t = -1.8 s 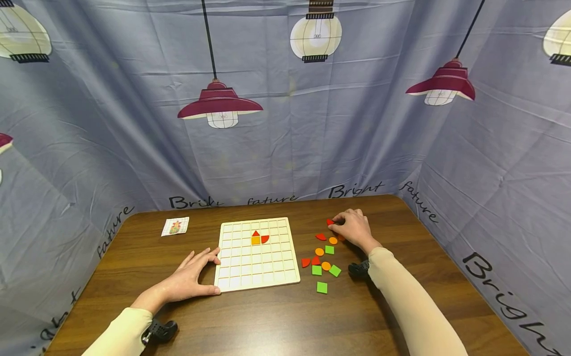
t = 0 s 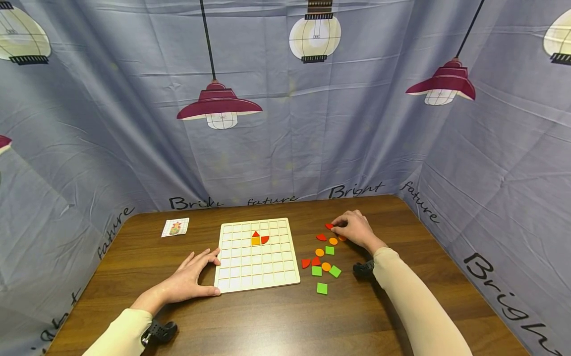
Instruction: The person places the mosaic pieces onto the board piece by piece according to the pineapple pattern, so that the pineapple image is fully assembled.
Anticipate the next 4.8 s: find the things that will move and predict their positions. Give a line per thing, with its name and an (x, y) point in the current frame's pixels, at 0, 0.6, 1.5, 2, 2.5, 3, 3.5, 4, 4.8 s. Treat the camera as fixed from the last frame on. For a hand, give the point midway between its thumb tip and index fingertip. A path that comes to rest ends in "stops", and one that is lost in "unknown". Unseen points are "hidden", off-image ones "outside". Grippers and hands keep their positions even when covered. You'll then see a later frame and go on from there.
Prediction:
red quarter-circle mosaic piece: (329, 226) (325, 224) (267, 232) (248, 239) stops
right hand: (338, 229) (334, 226) (275, 235) (256, 241) (252, 244) (253, 243) (252, 242) (257, 236) (310, 221)

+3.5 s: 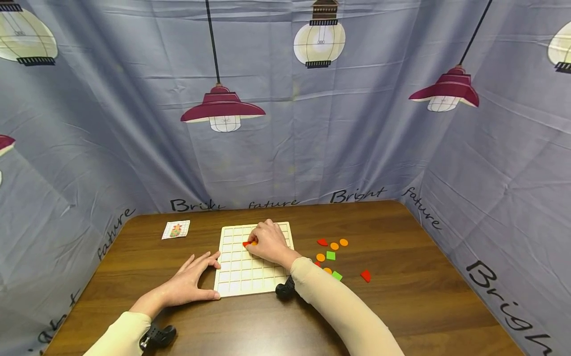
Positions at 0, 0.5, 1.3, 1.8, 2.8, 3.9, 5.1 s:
right hand: (253, 246) (258, 240) (311, 225) (334, 227) (351, 238) (349, 244) (349, 242)

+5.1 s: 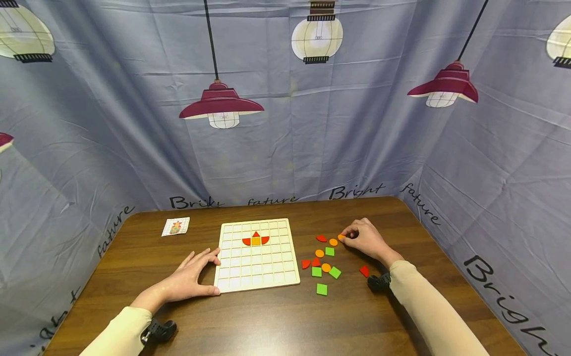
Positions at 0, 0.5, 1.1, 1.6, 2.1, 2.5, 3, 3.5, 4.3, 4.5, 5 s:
orange round mosaic piece: (341, 237) (310, 232) (268, 243) (259, 249) stops
right hand: (347, 239) (315, 234) (275, 245) (264, 251) (263, 252) (263, 251) (265, 248) (290, 233) (329, 234) stops

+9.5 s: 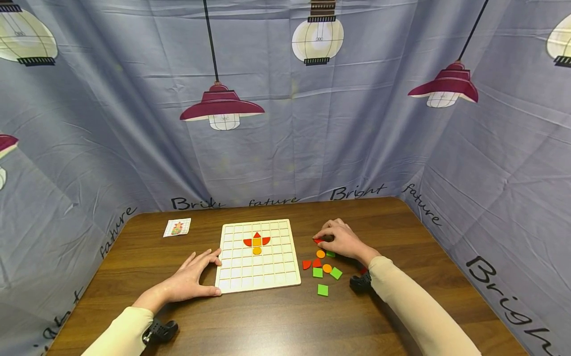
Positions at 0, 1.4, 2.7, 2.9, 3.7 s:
red quarter-circle mosaic piece: (318, 241) (321, 243) (321, 241) (320, 241) (273, 248)
right hand: (322, 243) (327, 244) (326, 244) (326, 244) (280, 248)

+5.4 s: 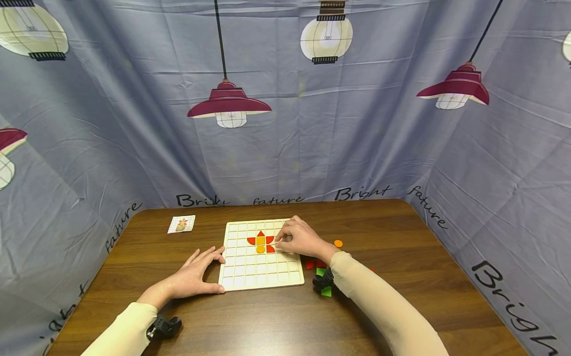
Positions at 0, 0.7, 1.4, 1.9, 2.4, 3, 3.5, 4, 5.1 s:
red quarter-circle mosaic piece: (310, 265) (310, 265) (310, 265) (309, 265) (310, 249) (310, 249) (311, 250) (309, 251) (284, 242)
right hand: (282, 245) (320, 233) (318, 256) (313, 266) (317, 253) (314, 251) (316, 252) (317, 253) (292, 244)

